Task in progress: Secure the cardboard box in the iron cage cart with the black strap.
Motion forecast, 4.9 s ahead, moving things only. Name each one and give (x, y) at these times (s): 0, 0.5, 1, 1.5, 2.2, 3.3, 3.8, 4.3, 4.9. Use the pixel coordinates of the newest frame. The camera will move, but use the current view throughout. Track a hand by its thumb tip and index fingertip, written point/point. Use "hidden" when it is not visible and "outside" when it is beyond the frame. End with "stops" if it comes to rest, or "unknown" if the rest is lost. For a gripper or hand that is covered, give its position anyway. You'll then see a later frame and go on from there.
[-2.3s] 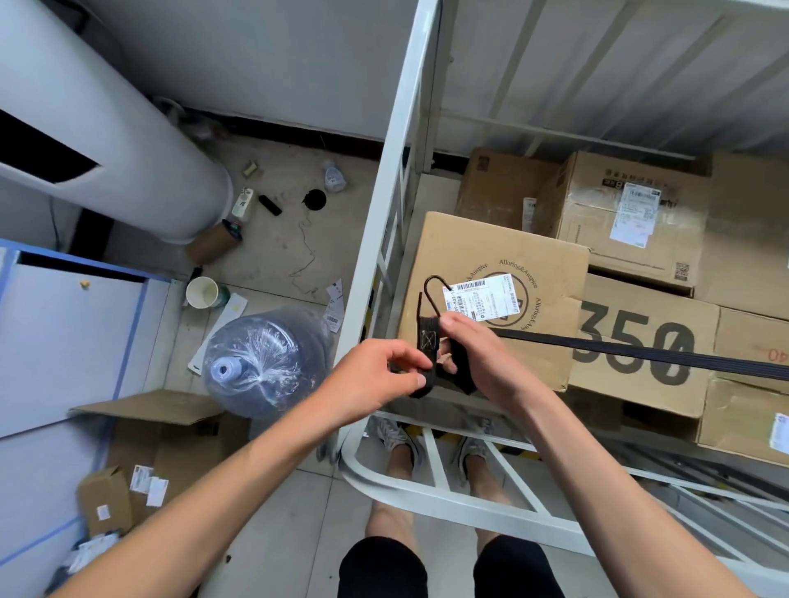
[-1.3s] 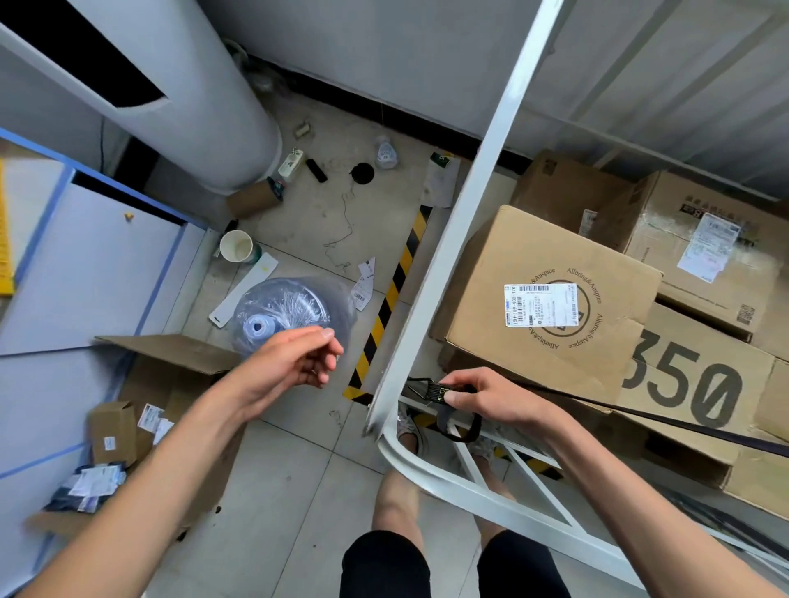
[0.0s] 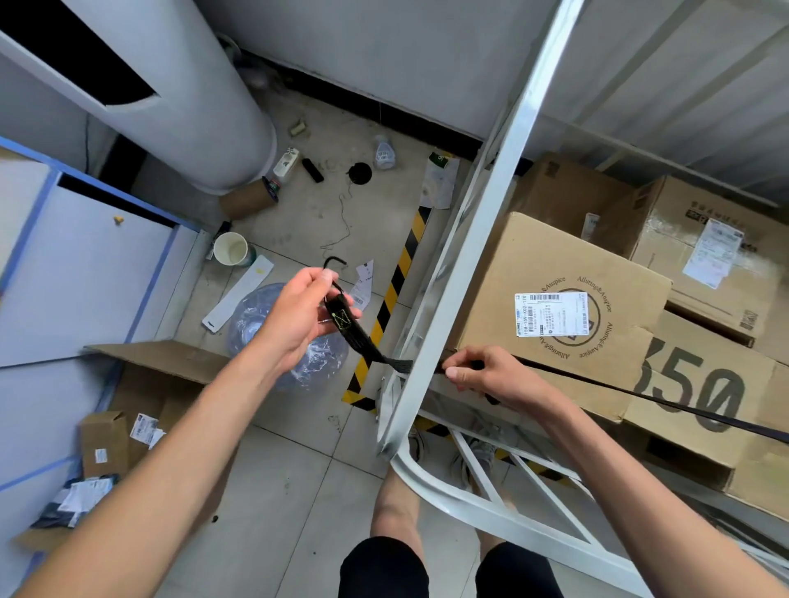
black elastic strap with hooks: (567, 375) (561, 361) (561, 360) (564, 358) (554, 349) (606, 375) (589, 371) (589, 362) (557, 378)
left hand: (330, 275)/(338, 284) (368, 312)/(386, 272) (378, 293)/(393, 306) (382, 321)/(387, 305) (403, 316)/(405, 316) (657, 349)/(629, 347) (574, 364)/(562, 371) (701, 364)/(697, 374) outside
right hand: (448, 371)/(447, 372) (467, 351)/(459, 353) (463, 350)/(455, 347) (473, 346)/(462, 340) (459, 332)/(458, 340) (525, 375)/(519, 375) (579, 367)/(583, 390) (623, 365)/(628, 375) (750, 417)/(715, 396)

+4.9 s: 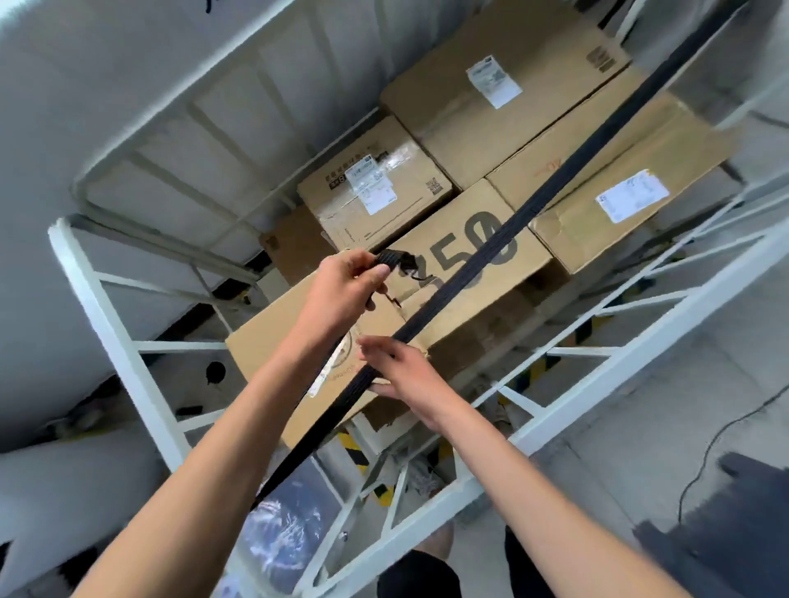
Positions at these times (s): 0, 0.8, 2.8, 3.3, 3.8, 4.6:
black elastic strap with hooks: (351, 395) (440, 311) (460, 309) (612, 141) stops
left hand: (385, 268)/(387, 280) (536, 189)/(533, 199) (641, 263)/(634, 276) unknown
right hand: (357, 342)/(351, 341) (581, 130)/(568, 123) unknown

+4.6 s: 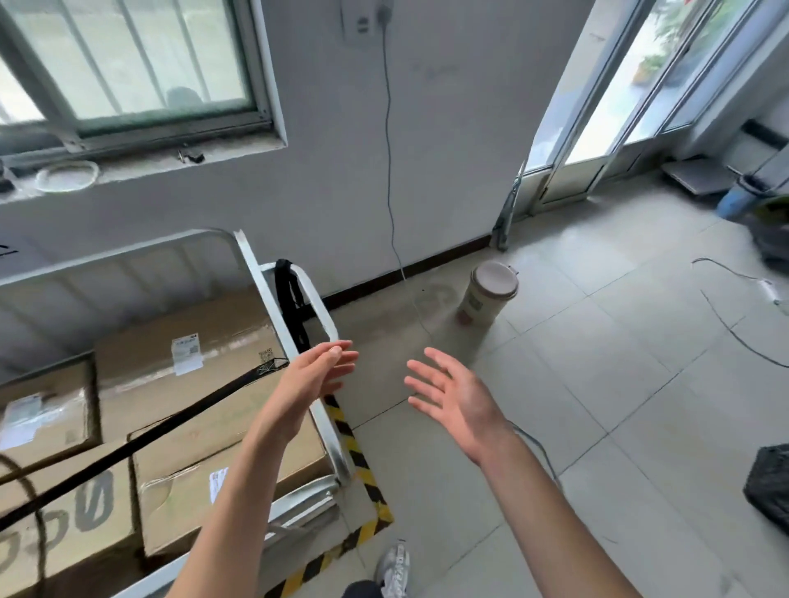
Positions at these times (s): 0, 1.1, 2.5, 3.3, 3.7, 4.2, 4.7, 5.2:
black elastic strap with hooks: (290, 300) (290, 300) (262, 306) (385, 365) (406, 337) (204, 272) outside outside
left hand: (336, 348)/(353, 344) (308, 244)/(301, 244) (279, 225)/(269, 224) (439, 258)/(435, 270) (448, 280)/(405, 290) outside/(122, 28) outside outside
right hand: (437, 356)/(425, 348) (334, 212)/(321, 223) (258, 235)/(270, 251) (349, 258)/(352, 276) (435, 252)/(464, 253) (126, 16)/(178, 74) outside outside

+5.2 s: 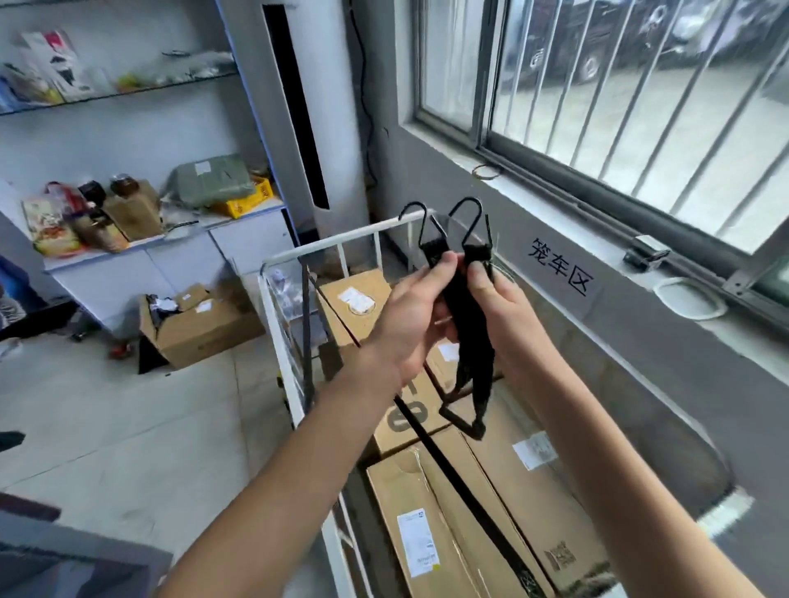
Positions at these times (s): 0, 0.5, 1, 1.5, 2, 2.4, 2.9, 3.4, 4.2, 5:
black elastic strap with hooks: (475, 351) (261, 383) (273, 342) (305, 289) (367, 280) (381, 278) (380, 282) (377, 286) (357, 340) (335, 515)
left hand: (458, 259)/(475, 267) (242, 317)/(263, 316) (247, 268)/(262, 274) (291, 241)/(301, 249) (353, 239)/(359, 244) (370, 236)/(377, 242) (369, 238)/(376, 243) (381, 238)/(389, 245) (344, 256)/(361, 267) (285, 458)/(298, 450)
right hand: (469, 263)/(445, 278) (255, 310)/(235, 326) (285, 263)/(263, 278) (321, 253)/(307, 256) (382, 238)/(376, 241) (410, 234)/(403, 234) (404, 239)/(398, 240) (401, 257)/(394, 263) (379, 299)/(373, 285) (327, 489)/(308, 489)

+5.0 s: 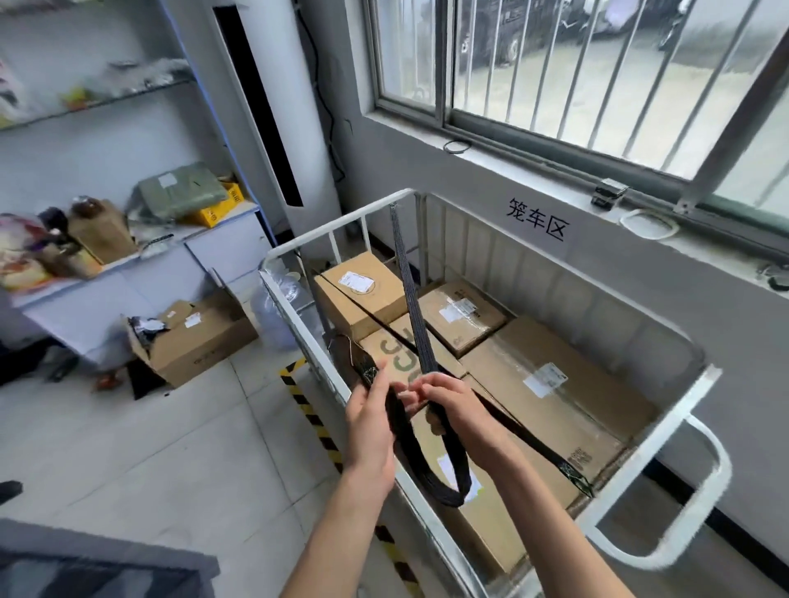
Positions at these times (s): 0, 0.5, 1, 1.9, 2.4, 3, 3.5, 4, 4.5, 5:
black elastic strap with hooks: (438, 407) (487, 479) outside outside outside outside (711, 408) (711, 397) (684, 398) (674, 404)
left hand: (390, 369)/(394, 365) (394, 558)/(420, 577) outside outside outside outside outside outside (777, 457)/(782, 453) (760, 454)/(769, 452)
right hand: (421, 394)/(408, 395) (483, 503)/(462, 497) outside outside outside outside outside outside (770, 424)/(749, 415) (751, 428)/(738, 425)

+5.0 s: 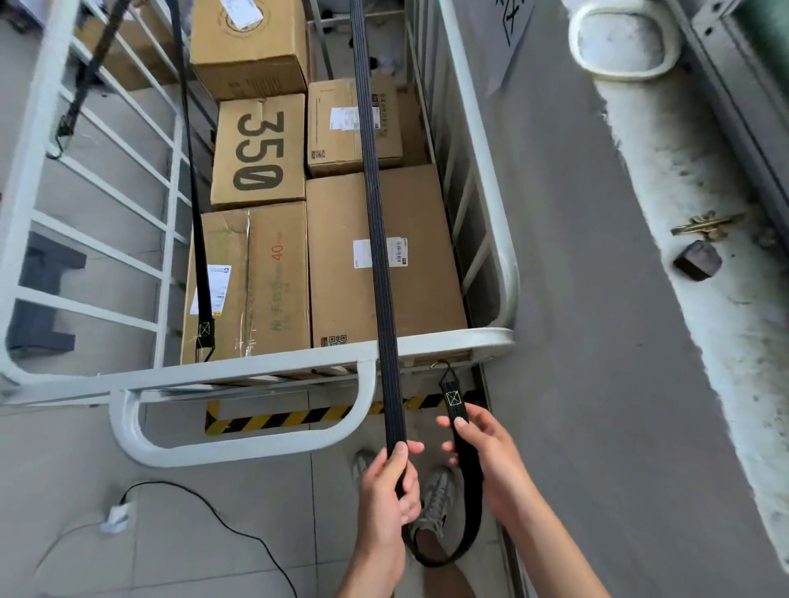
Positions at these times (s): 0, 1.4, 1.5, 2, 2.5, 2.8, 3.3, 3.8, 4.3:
black elastic strap with hooks: (387, 339) (385, 338) (386, 337) (386, 333) (397, 335) (400, 337) (404, 338) (403, 335) (407, 327)
left hand: (402, 448)/(422, 453) (397, 417)/(409, 417) (396, 414)/(405, 414) (406, 409)/(412, 400) (420, 407)/(431, 400) (421, 409)/(434, 401) (420, 412)/(431, 400) (424, 411)/(434, 395) (421, 401)/(433, 386)
right hand: (453, 420)/(451, 408) (460, 401)/(460, 388) (450, 395)/(448, 384) (441, 377)/(437, 365) (428, 392)/(426, 390) (438, 405)/(432, 392) (437, 418)/(431, 406) (513, 377)/(499, 364) (420, 273)/(416, 277)

